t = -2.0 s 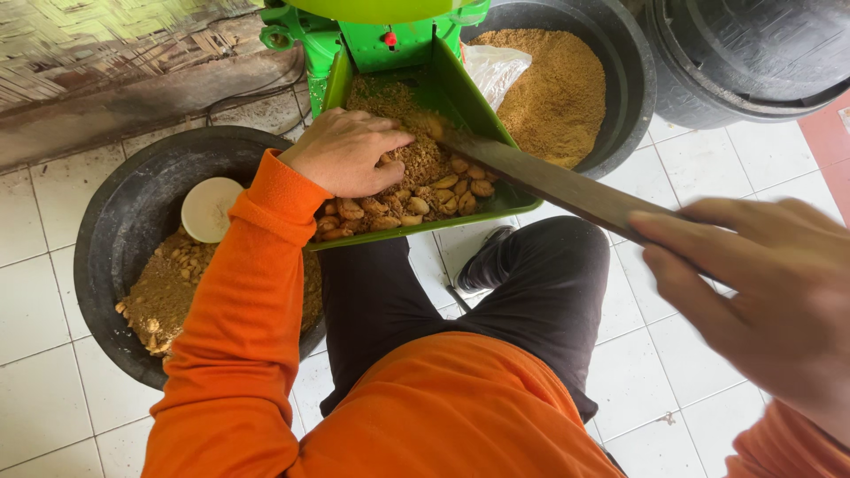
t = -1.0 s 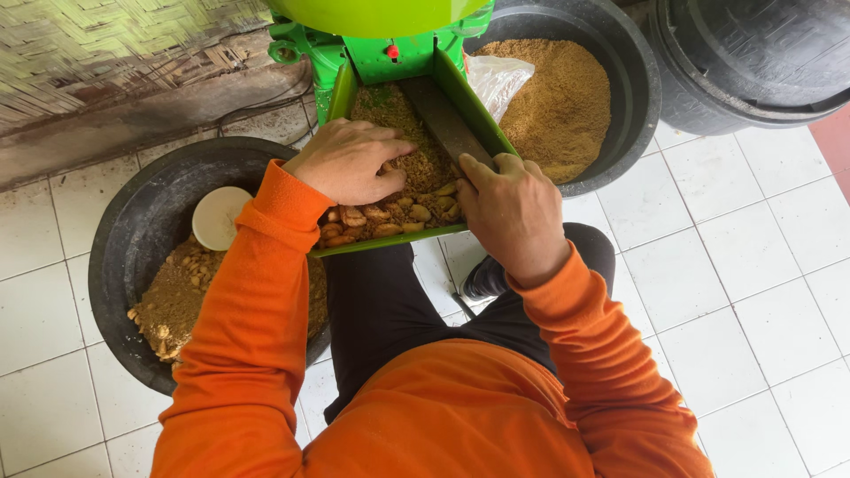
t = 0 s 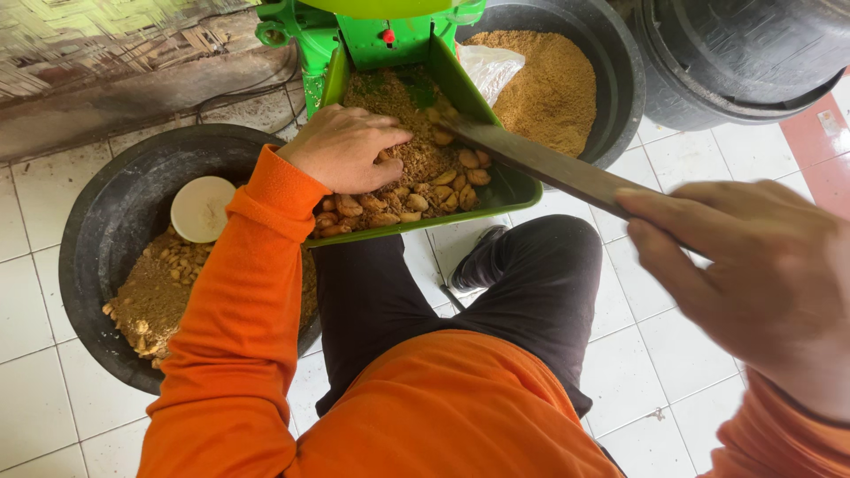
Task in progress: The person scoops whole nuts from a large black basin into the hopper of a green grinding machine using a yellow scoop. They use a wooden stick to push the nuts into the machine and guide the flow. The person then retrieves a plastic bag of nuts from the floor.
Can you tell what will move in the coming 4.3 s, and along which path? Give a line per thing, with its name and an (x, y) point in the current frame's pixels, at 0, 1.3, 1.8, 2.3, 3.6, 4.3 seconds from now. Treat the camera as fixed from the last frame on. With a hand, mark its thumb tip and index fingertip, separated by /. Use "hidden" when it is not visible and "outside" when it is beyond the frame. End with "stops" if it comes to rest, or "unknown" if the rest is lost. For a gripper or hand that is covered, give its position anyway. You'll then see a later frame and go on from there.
flat wooden stick: (560, 170) (450, 116) (597, 207) (494, 151) (465, 120) (598, 199)
right hand: (642, 234)/(640, 200) (472, 172)/(479, 144) (674, 291)/(666, 242) (536, 210)/(537, 184) (510, 189)/(515, 159) (598, 219)/(596, 184)

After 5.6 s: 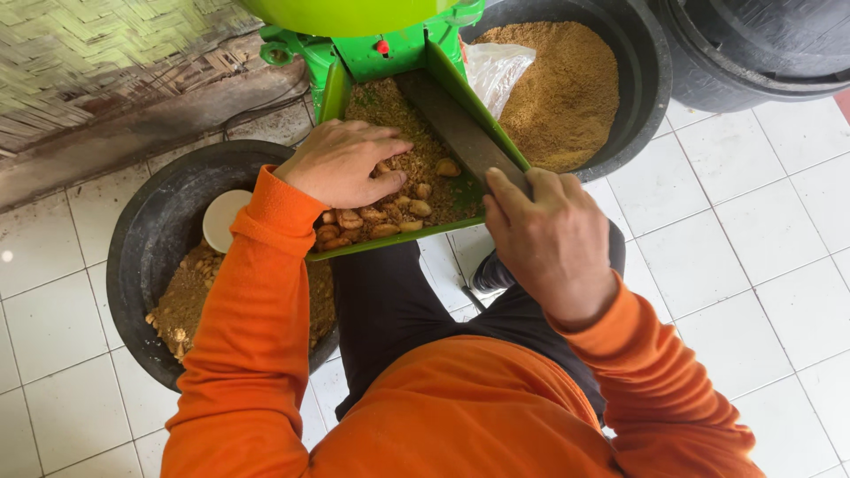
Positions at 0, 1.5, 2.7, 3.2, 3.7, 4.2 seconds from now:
flat wooden stick: (460, 131) (487, 151) (452, 127) (542, 178) (563, 200) (597, 247)
left hand: (399, 178)/(403, 142) (399, 179)/(401, 145) (398, 179)/(402, 144) (400, 180)/(402, 147) (397, 172)/(398, 145) (438, 171)/(442, 165)
right hand: (490, 197)/(497, 169) (522, 214)/(527, 180) (478, 192)/(484, 162) (630, 249)/(630, 218) (667, 274)/(661, 239) (709, 322)/(706, 284)

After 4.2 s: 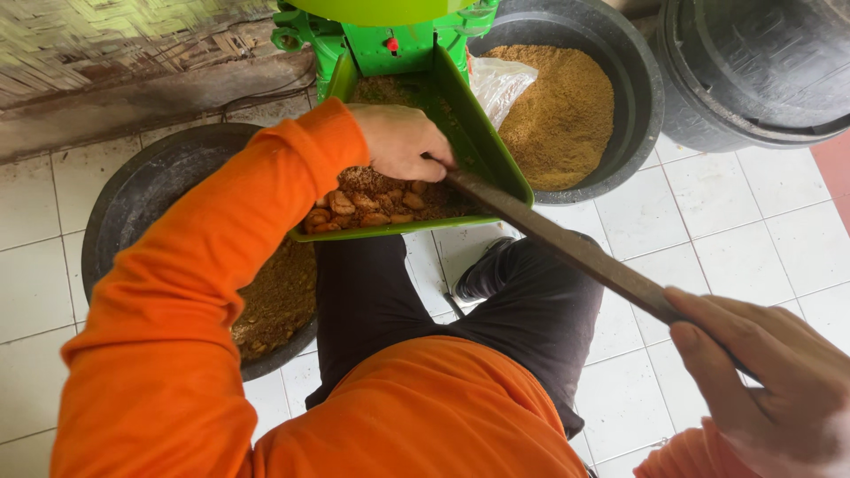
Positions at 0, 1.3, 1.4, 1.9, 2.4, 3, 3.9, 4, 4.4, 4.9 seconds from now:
flat wooden stick: (584, 255) (577, 220) (577, 221) (538, 212) (552, 207) (544, 208) (471, 156) (465, 154) (442, 125) (440, 127)
left hand: (439, 171)/(443, 166) (350, 251)/(356, 233) (351, 255)/(357, 234) (344, 136)/(349, 128) (397, 120)/(415, 114) (385, 125)/(395, 116) (369, 155)/(370, 129) (369, 158)/(369, 134) (366, 144)/(368, 127) (363, 144)/(366, 130)
right hand: (683, 334)/(684, 297) (680, 284)/(681, 265) (681, 287)/(681, 265) (634, 279)/(637, 254) (633, 308)/(639, 279) (583, 270)/(592, 240) (483, 210)/(491, 183) (480, 209)/(486, 183) (458, 183)/(465, 168) (456, 184)/(461, 163)

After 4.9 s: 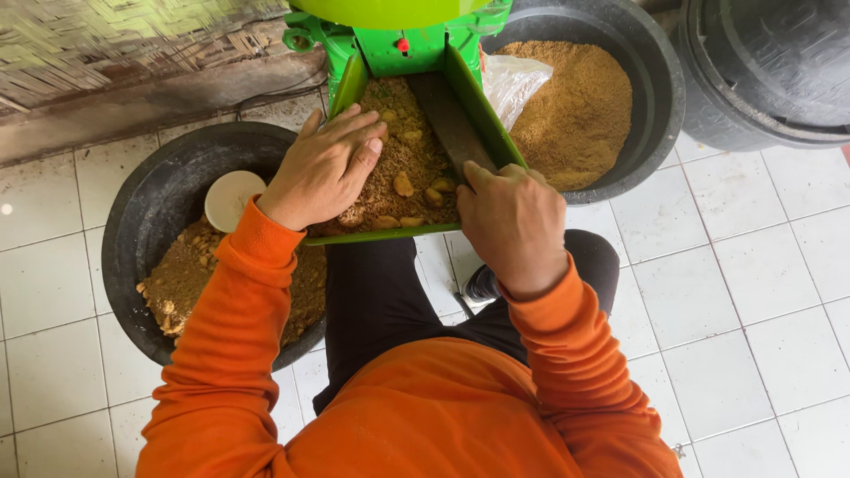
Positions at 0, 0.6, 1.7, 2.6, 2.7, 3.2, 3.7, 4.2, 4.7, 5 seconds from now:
flat wooden stick: (450, 125) (480, 144) (464, 137) (452, 124) (449, 118) (539, 184) (551, 210) (482, 155) (452, 122) (447, 118)
left hand: (373, 142)/(377, 127) (376, 147)/(378, 129) (375, 150)/(379, 132) (375, 152)/(378, 132) (374, 152)/(378, 132) (382, 160)/(390, 141) (378, 149)/(386, 133) (376, 151)/(383, 133) stops
right hand: (466, 183)/(471, 162) (508, 209)/(515, 186) (493, 206)/(502, 182) (463, 182)/(472, 156) (463, 178)/(471, 150) (631, 266)/(631, 235) (630, 290)/(635, 253) (522, 227)/(532, 203) (469, 182)/(480, 160) (463, 179)/(472, 152)

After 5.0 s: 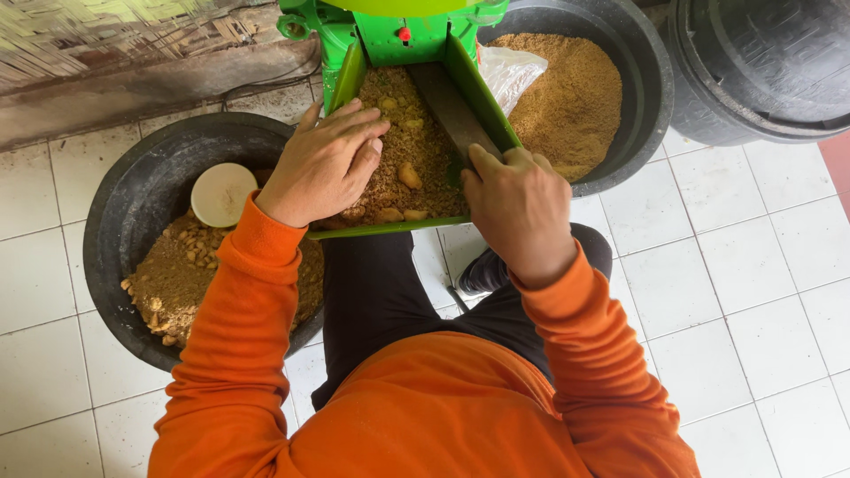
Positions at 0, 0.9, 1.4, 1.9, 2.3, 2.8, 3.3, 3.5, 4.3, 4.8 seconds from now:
flat wooden stick: (452, 113) (515, 160) (518, 174) (541, 195) (530, 183) (463, 136) (444, 114) (446, 119) (463, 131) (523, 179)
left hand: (373, 145)/(379, 128) (374, 146)/(379, 126) (379, 146)/(383, 125) (390, 95)/(394, 91) (374, 79)/(393, 64) (377, 143)/(383, 106) (364, 154)/(368, 114) (364, 155)/(366, 113) (368, 155)/(372, 121) (400, 77)/(399, 81)
right hand: (467, 174)/(475, 147) (578, 234)/(586, 206) (578, 238)/(584, 207) (610, 265)/(616, 237) (589, 251)/(596, 224) (495, 207)/(505, 181) (460, 178)/(473, 152) (464, 176)/(477, 147) (488, 175)/(498, 148) (575, 260)/(593, 228)

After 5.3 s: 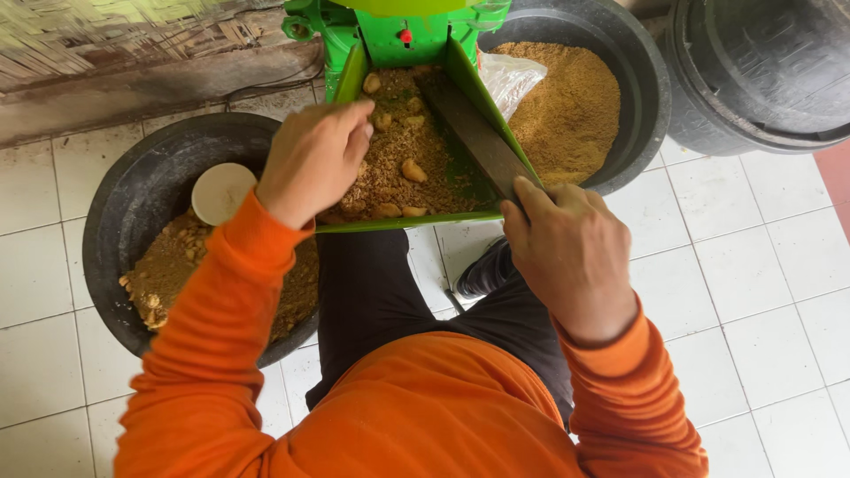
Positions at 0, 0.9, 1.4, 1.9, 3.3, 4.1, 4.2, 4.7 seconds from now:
flat wooden stick: (481, 139) (446, 110) (511, 161) (539, 194) (553, 199) (513, 162) (513, 158) (456, 117)
left hand: (366, 125)/(369, 107) (365, 158)/(366, 134) (392, 181)/(393, 169) (350, 185)/(354, 178) (355, 207)/(360, 192) (387, 158)/(383, 135) (386, 158)/(382, 136) (378, 159)/(377, 135)
right hand: (507, 203)/(520, 182) (457, 157)/(475, 148) (567, 233)/(579, 207) (637, 274)/(641, 232) (667, 272)/(654, 223) (592, 241)/(594, 210) (572, 226)/(578, 198) (487, 181)/(498, 158)

